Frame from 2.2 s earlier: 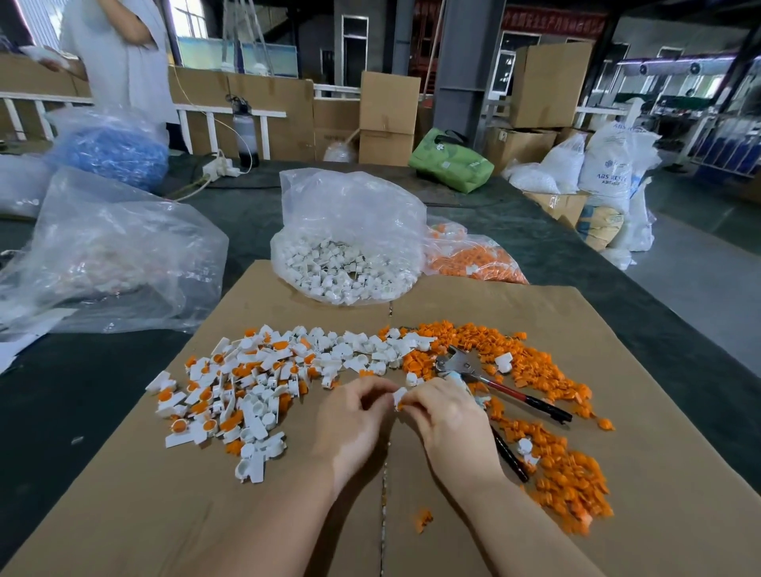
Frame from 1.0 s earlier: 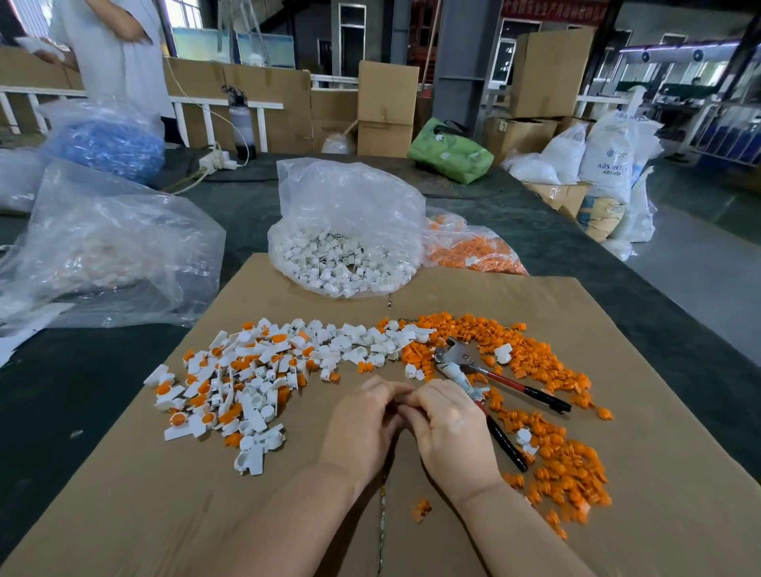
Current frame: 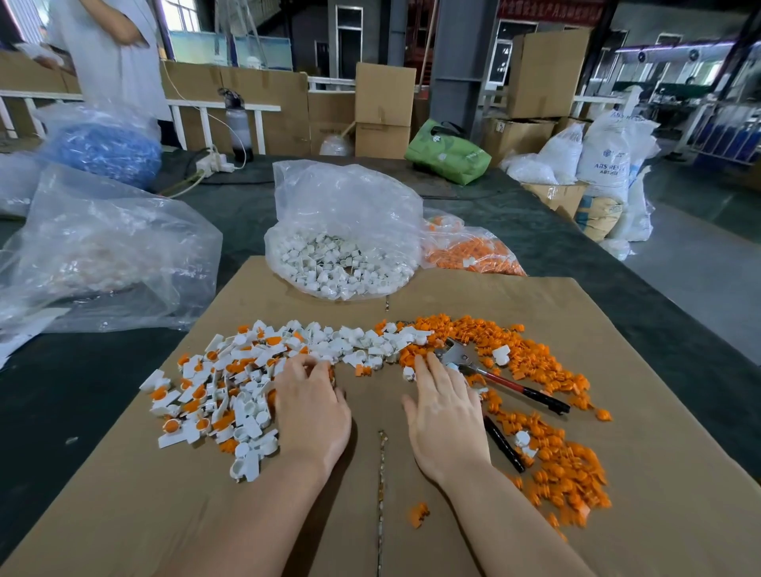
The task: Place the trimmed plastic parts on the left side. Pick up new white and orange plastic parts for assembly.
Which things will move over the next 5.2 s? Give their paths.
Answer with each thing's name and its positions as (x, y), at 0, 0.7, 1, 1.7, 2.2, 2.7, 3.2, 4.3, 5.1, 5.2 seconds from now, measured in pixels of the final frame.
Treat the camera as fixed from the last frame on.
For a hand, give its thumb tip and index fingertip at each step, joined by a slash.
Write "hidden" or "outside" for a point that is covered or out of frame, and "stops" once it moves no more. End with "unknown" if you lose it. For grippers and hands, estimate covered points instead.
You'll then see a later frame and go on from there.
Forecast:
white plastic part with orange insert: (358, 391) (319, 385) stops
white plastic part: hidden (407, 399) (410, 405) (405, 401) (400, 397) (391, 387) (397, 396) (392, 390) (388, 381) (388, 380)
left hand: (337, 376)/(324, 353) (392, 390)/(399, 370) (424, 407)/(415, 390) (403, 388)/(408, 375) (402, 396)/(402, 394) (392, 387)/(392, 380) (403, 400)/(402, 395) (395, 390)/(402, 383) (395, 384)/(392, 381) (394, 382)/(393, 379)
right hand: (406, 385)/(419, 344) (415, 396)/(397, 375) (422, 401)/(409, 372) (429, 403)/(420, 396) (417, 405)/(409, 399) (411, 393)/(414, 396) (409, 408)/(420, 421) (403, 404)/(398, 384) (472, 383)/(504, 358) (471, 380)/(498, 362)

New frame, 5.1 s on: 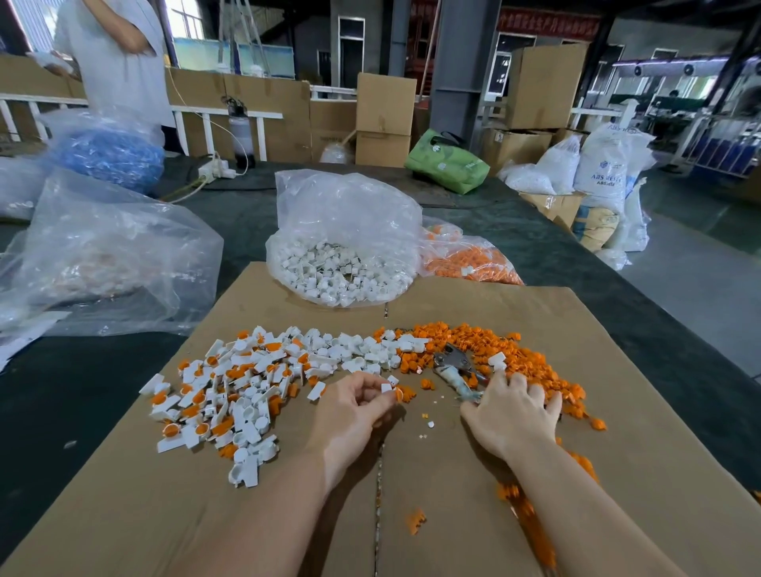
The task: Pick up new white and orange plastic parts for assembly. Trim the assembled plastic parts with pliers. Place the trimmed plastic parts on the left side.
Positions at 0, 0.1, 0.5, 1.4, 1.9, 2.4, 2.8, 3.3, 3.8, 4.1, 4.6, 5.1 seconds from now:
pliers with red and black handles: (476, 385) (475, 385) (429, 390) (431, 404) (433, 404) (432, 409) (480, 387) stops
white plastic part: (386, 388) (386, 387) (373, 364) (375, 361) (379, 359) (377, 370) (389, 384) (394, 395) (395, 402) (393, 406) (393, 401) (380, 398)
small orange plastic insert: (397, 394) (397, 393) hidden hidden hidden hidden hidden (392, 407) (395, 410) (394, 409) (393, 408) (379, 399)
left hand: (393, 391)/(391, 388) (392, 389)/(391, 386) (378, 366)/(381, 366) (378, 367)/(379, 368) (383, 363)/(386, 361) (380, 374)/(383, 374) (383, 384)/(389, 373) (389, 387)/(398, 386) (407, 413)/(408, 382) (407, 413)/(408, 385) (401, 411)/(400, 379) (388, 402)/(395, 385)
right hand: (469, 391)/(501, 366) (468, 388)/(495, 371) (425, 389)/(439, 415) (405, 406)/(427, 406) (408, 411)/(431, 415) (401, 411)/(429, 416) (453, 394)/(492, 362) (411, 421)/(406, 400) (417, 404)/(409, 400) (403, 416)/(403, 417) (420, 400)/(415, 398) (419, 401)/(410, 386)

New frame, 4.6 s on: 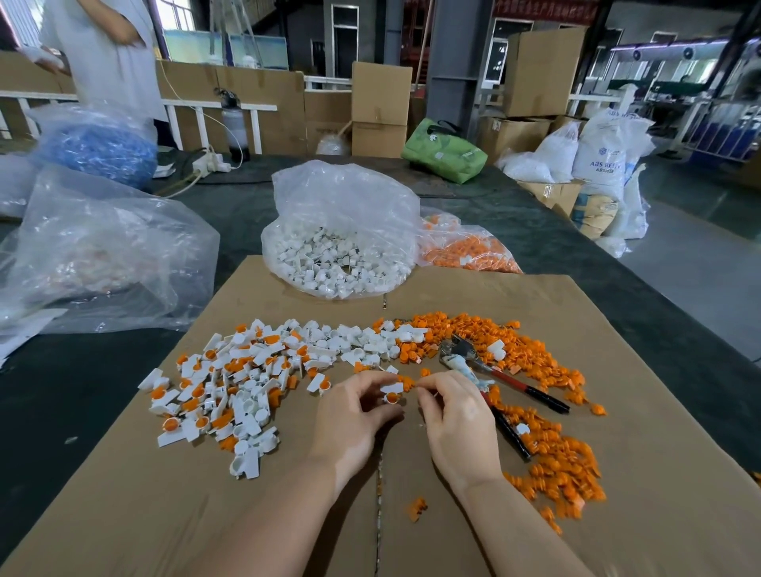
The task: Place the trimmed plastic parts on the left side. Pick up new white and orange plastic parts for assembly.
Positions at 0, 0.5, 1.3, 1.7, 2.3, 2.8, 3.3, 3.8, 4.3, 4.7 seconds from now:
white plastic part: (392, 390) (379, 388) hidden hidden (323, 379) stops
small orange plastic insert: (392, 397) (379, 389) hidden hidden (330, 380) stops
small orange plastic insert: hidden hidden hidden (424, 384) (407, 390) stops
left hand: (400, 400)/(400, 368) (388, 391)/(394, 375) (360, 378)/(387, 331) (387, 359)/(390, 365) (397, 382)/(404, 380) (401, 388)/(410, 387) (389, 382)/(397, 375) (397, 382)/(402, 375) stops
right hand: (420, 389)/(414, 388) (419, 391)/(410, 375) (417, 384)/(408, 369) (414, 383)/(420, 386) (412, 391)/(412, 391) (410, 392)/(414, 402) (409, 395)/(397, 372) (410, 393)/(397, 372) (415, 397)/(408, 374) (467, 381)/(505, 364)

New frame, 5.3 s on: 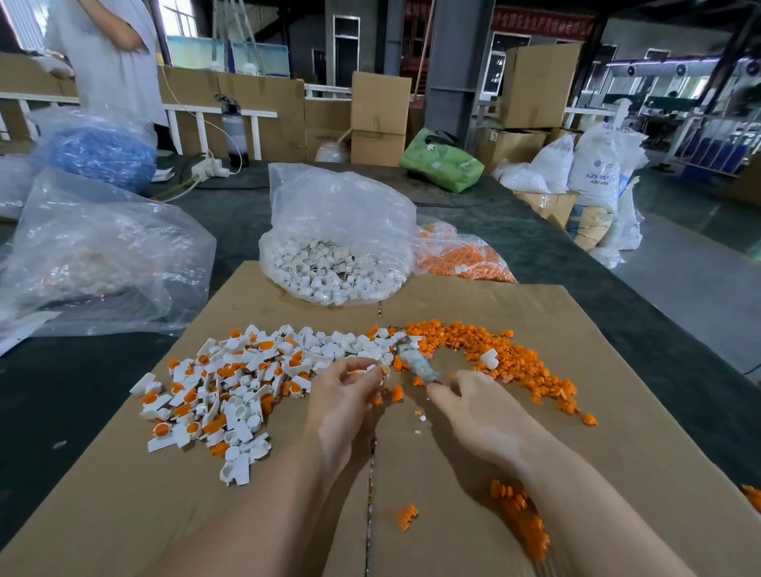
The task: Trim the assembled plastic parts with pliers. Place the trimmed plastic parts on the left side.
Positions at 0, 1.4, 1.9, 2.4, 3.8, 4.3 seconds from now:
pliers with red and black handles: (438, 384) (421, 407) (444, 399) (472, 390) stops
white plastic part: (377, 372) (369, 373) (377, 386) (390, 399) (357, 393) hidden
small orange plastic insert: hidden hidden (381, 389) (390, 407) hidden hidden
left hand: (384, 367)/(380, 361) (371, 371)/(372, 365) (368, 376)/(383, 365) (386, 385)/(394, 384) (366, 392)/(376, 375) (322, 388)/(331, 353)
right hand: (430, 379)/(451, 408) (401, 402)/(425, 427) (431, 393)/(454, 372) (408, 414)/(405, 390) (431, 395)/(422, 380) (465, 388)/(449, 375)

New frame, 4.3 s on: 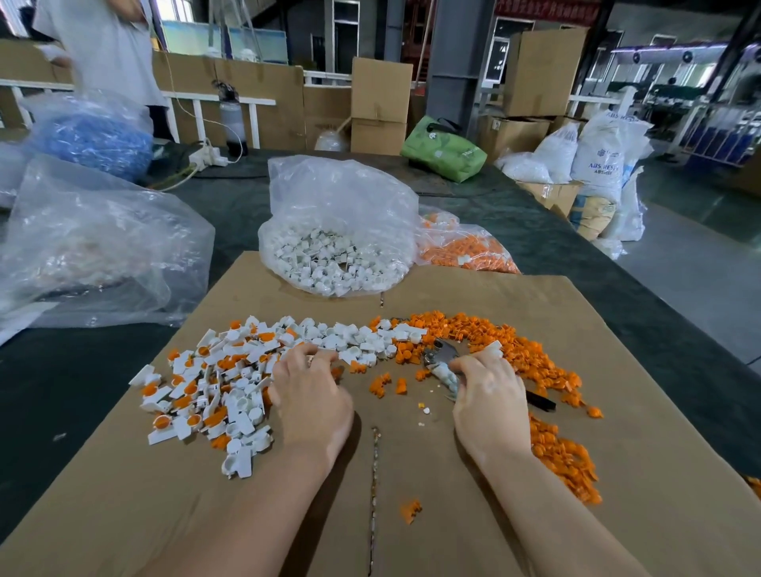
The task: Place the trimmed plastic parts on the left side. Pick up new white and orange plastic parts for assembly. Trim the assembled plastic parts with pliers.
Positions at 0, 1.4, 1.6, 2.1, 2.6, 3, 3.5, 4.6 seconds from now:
pliers with red and black handles: (478, 381) (478, 381) (478, 381) (478, 381) (478, 381) (478, 381) (478, 381) (430, 381)
white plastic part: hidden (387, 378) (389, 385) (394, 390) (391, 389) (390, 389) (389, 388) (377, 351)
small orange plastic insert: hidden (413, 380) (405, 386) (401, 395) (400, 396) (400, 395) (399, 393) hidden
left hand: (325, 380)/(334, 345) (387, 377)/(389, 384) (389, 386)/(392, 380) (393, 390)/(394, 388) (389, 389)/(392, 383) (394, 388)/(393, 386) (396, 391)/(391, 390) (382, 354)/(380, 357)
right hand: (469, 381)/(453, 367) (420, 386)/(416, 384) (410, 390)/(412, 395) (403, 402)/(415, 413) (403, 401)/(394, 381) (402, 400)/(394, 381) (403, 402)/(401, 381) (426, 368)/(435, 398)

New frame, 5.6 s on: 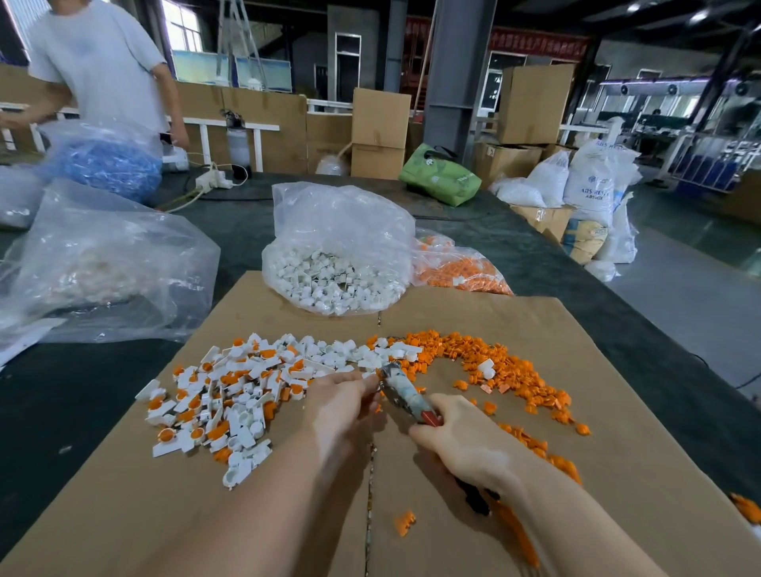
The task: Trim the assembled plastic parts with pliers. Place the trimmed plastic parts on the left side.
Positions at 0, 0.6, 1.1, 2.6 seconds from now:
pliers with red and black handles: (426, 412) (461, 409) (471, 411) (471, 411)
white plastic part: (372, 378) (381, 401) (385, 408) (357, 405)
small orange plastic insert: hidden (382, 411) hidden (356, 411)
left hand: (376, 382)/(375, 382) (378, 391)/(385, 385) (390, 417)/(395, 394) (366, 407)/(362, 382)
right hand: (405, 419)/(417, 427) (437, 411)/(473, 384) (393, 422)/(394, 420) (415, 417)/(406, 409)

